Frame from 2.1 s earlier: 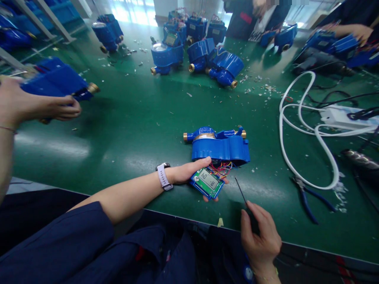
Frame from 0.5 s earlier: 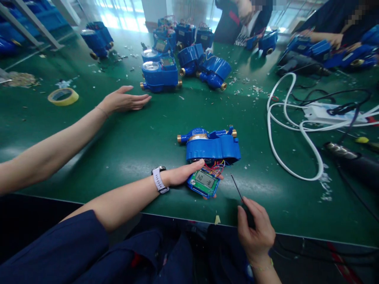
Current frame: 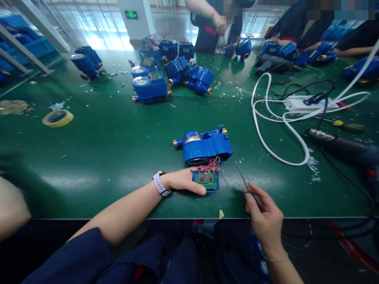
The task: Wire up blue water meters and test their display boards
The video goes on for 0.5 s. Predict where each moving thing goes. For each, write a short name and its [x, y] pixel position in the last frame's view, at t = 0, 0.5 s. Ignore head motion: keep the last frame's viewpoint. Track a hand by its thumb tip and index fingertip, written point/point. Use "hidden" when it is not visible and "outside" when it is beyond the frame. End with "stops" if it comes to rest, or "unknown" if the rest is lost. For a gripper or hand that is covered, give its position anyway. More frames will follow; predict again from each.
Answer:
left hand: [207, 193]/[221, 171] [200, 158]/[220, 169]

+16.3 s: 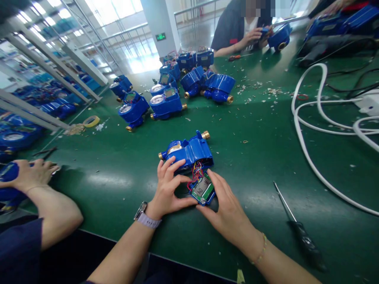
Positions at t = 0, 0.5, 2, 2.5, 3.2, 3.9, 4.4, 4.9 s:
wired LCD display board in blue tray: [203, 190] [204, 190] hidden hidden [203, 190] [193, 196] [189, 197] [187, 203]
dark-handled screwdriver: [298, 228] [298, 228] [298, 228] [298, 228] [298, 228] [294, 228] [224, 253] [205, 260]
left hand: [198, 201]/[190, 181] [190, 195]/[187, 178] unknown

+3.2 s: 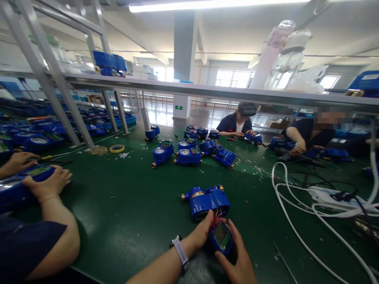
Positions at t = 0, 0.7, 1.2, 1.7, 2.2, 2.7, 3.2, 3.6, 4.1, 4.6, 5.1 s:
wired LCD display board in blue tray: [221, 237] [218, 238] [214, 238] [215, 243] [216, 244] [216, 243] [218, 241] [219, 241] [220, 241] [218, 242] [215, 242]
dark-handled screwdriver: [287, 266] outside outside outside outside outside [236, 282] [237, 276] outside outside outside
left hand: [212, 208]/[228, 221] [215, 212]/[227, 222] [217, 221]/[225, 226] [210, 214]/[227, 231] [212, 216]/[227, 229] [214, 220]/[226, 232] [215, 220]/[227, 232] [216, 221]/[225, 233] [212, 221]/[225, 226] [216, 248]/[223, 228] [210, 214]/[224, 234]
right hand: [219, 246]/[228, 222] outside/[297, 278] outside/[245, 282] outside outside/[228, 282] outside outside/[224, 278] outside/[225, 275] outside/[224, 283] outside outside/[221, 281]

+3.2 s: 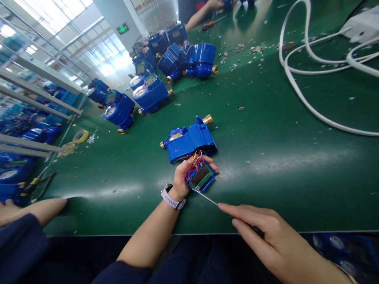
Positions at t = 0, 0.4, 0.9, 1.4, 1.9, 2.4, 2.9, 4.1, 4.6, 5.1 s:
dark-handled screwdriver: [225, 210] [225, 205] [228, 210] [232, 214] [223, 215] [221, 212] [220, 207] [224, 206] [221, 201] [217, 203]
left hand: [189, 159]/[213, 161] [191, 159]/[211, 162] [182, 165]/[210, 154] [198, 187]/[209, 158] [180, 157]/[209, 164] [184, 160]/[210, 163] stops
right hand: [236, 218]/[215, 205] [238, 212]/[216, 203] [236, 216]/[219, 205] [237, 217]/[220, 206] [233, 224]/[213, 208] [235, 220]/[212, 207] [237, 217]/[213, 205] [229, 213]/[212, 200] [228, 209]/[212, 199] [225, 212]/[206, 202]

